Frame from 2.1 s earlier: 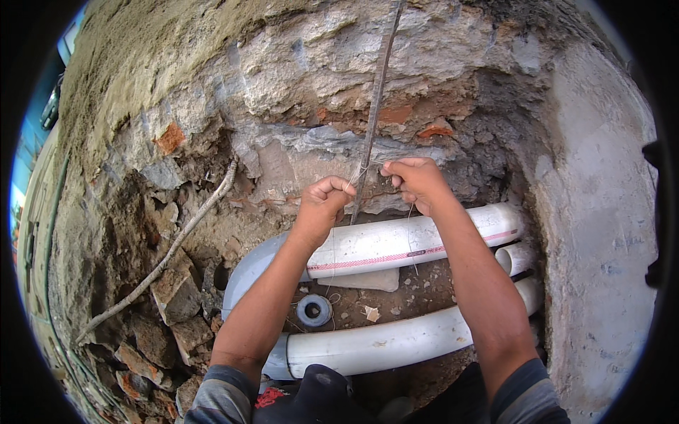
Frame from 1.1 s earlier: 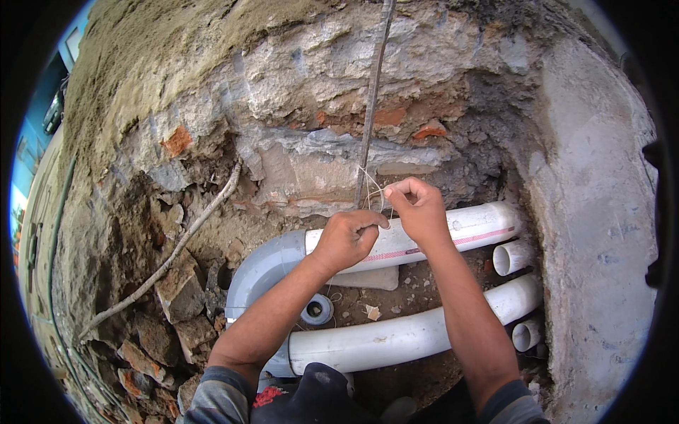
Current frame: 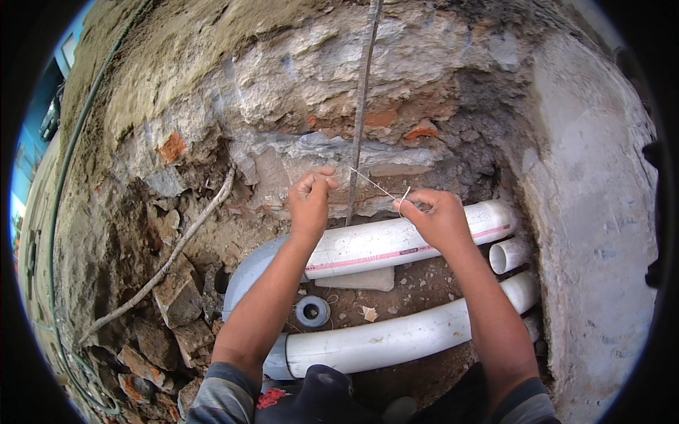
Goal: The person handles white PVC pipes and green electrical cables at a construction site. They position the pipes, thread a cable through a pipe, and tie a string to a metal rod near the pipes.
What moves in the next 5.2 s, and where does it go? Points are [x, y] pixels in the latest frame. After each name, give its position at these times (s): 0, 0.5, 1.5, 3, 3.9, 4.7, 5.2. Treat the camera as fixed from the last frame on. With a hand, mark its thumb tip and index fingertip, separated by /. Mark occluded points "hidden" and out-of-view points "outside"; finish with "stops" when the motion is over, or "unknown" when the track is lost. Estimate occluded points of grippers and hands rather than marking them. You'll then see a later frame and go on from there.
thin white string: [373, 183] [362, 168] [354, 179] [355, 176] [357, 175] [355, 173] [363, 182]
left hand: [325, 180]/[335, 187] [345, 147]/[342, 160] [342, 159]/[346, 165] [360, 184]/[352, 194] [353, 191]/[349, 183] [352, 179]/[349, 180] [358, 183]/[354, 184]
right hand: [402, 206]/[408, 207] [398, 152]/[417, 167] [372, 165]/[381, 179] [364, 192]/[364, 199] [366, 175]/[362, 169] [358, 187]/[363, 178] [379, 182]/[384, 184]

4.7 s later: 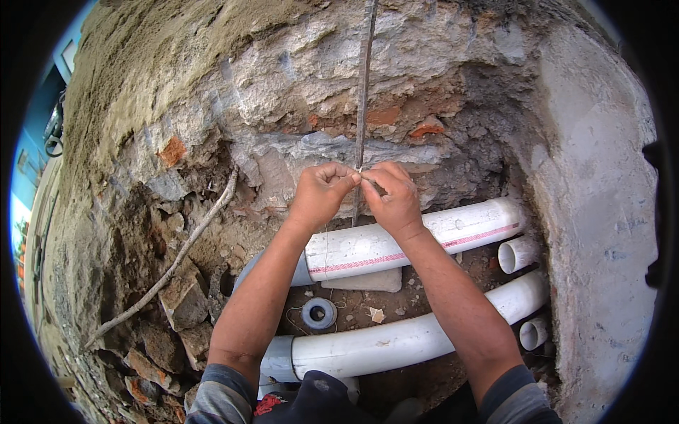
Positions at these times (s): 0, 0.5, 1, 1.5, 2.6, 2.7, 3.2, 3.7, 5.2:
thin white string: [360, 173] [367, 182] [360, 167] [357, 172] [355, 172] [356, 172] [356, 179] [357, 176] [370, 229]
left hand: [357, 179]/[354, 181] [363, 183]/[359, 184] [341, 173]/[339, 171] [356, 172]/[360, 171] [351, 171]/[350, 176] [352, 172]/[350, 178] [352, 199]/[353, 200] [345, 181]/[341, 181] [330, 316]/[320, 293]
right hand: [363, 187]/[368, 178] [384, 182]/[389, 184] [386, 162]/[393, 165] [369, 183]/[368, 176] [363, 179]/[365, 170] [363, 181]/[368, 175] [356, 192]/[351, 190] [381, 203]/[372, 201] [382, 287]/[372, 285]

